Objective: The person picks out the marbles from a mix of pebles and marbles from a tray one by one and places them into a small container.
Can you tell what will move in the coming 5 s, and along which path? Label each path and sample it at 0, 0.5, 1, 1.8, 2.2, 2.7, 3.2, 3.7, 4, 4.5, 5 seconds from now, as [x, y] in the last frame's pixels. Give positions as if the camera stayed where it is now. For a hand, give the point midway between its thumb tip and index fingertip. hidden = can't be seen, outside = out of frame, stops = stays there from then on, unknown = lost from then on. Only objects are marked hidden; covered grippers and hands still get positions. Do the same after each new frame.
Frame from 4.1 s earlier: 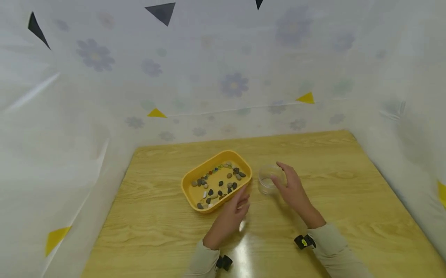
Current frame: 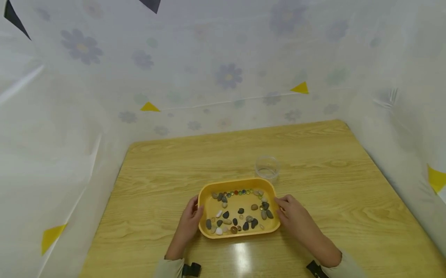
yellow tray of pebbles and marbles: [239, 208] [250, 206] [257, 205] stops
yellow-green glass marble: [261, 208] [261, 208] [261, 208] hidden hidden hidden hidden hidden [275, 183] [273, 167] [273, 165]
left hand: [205, 199] [216, 197] [223, 196] [222, 196] stops
right hand: [277, 205] [290, 204] [296, 200] [281, 208] [280, 208] [276, 207] [276, 206] [278, 198] [279, 189] [277, 173] [276, 170]

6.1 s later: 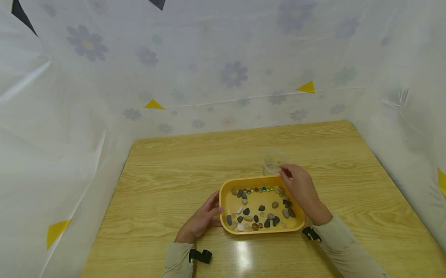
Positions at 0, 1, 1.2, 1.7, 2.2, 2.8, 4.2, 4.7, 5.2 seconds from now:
green glass marble: [268, 189] [268, 189] [268, 189] [267, 188] [267, 188] [267, 189] [279, 167] stops
right hand: [282, 170] [272, 193] [272, 192] [270, 193] [269, 194] [269, 193] [280, 170] stops

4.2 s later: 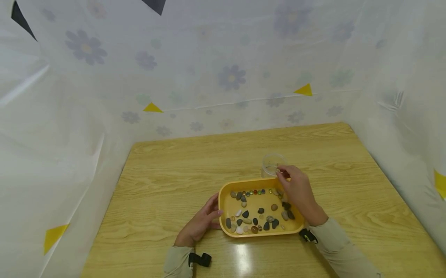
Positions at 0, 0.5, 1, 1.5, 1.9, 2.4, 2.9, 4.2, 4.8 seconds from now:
green glass marble: [280, 196] [280, 196] [280, 196] [280, 196] [280, 196] hidden hidden [277, 193] [278, 180]
right hand: [279, 171] [278, 171] [279, 171] [279, 173] [280, 181] [280, 196] [277, 203] [277, 199] [277, 184]

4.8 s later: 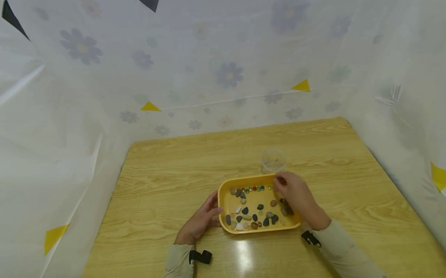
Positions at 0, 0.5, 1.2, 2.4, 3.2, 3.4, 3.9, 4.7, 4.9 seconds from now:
green glass marble: [277, 177] [277, 166] [277, 164] hidden hidden hidden hidden hidden hidden
right hand: [276, 180] [279, 169] [279, 166] [277, 174] [272, 185] [272, 186] stops

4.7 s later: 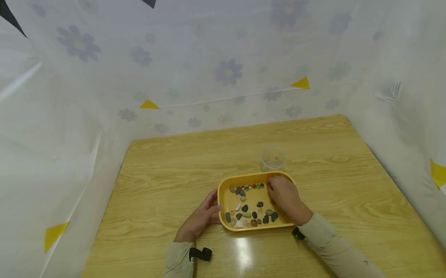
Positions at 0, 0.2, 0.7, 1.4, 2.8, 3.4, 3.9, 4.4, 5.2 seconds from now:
right hand: [269, 186] [269, 186] [269, 187] [268, 185] [278, 165] [276, 165] [277, 164] [273, 171] [266, 184]

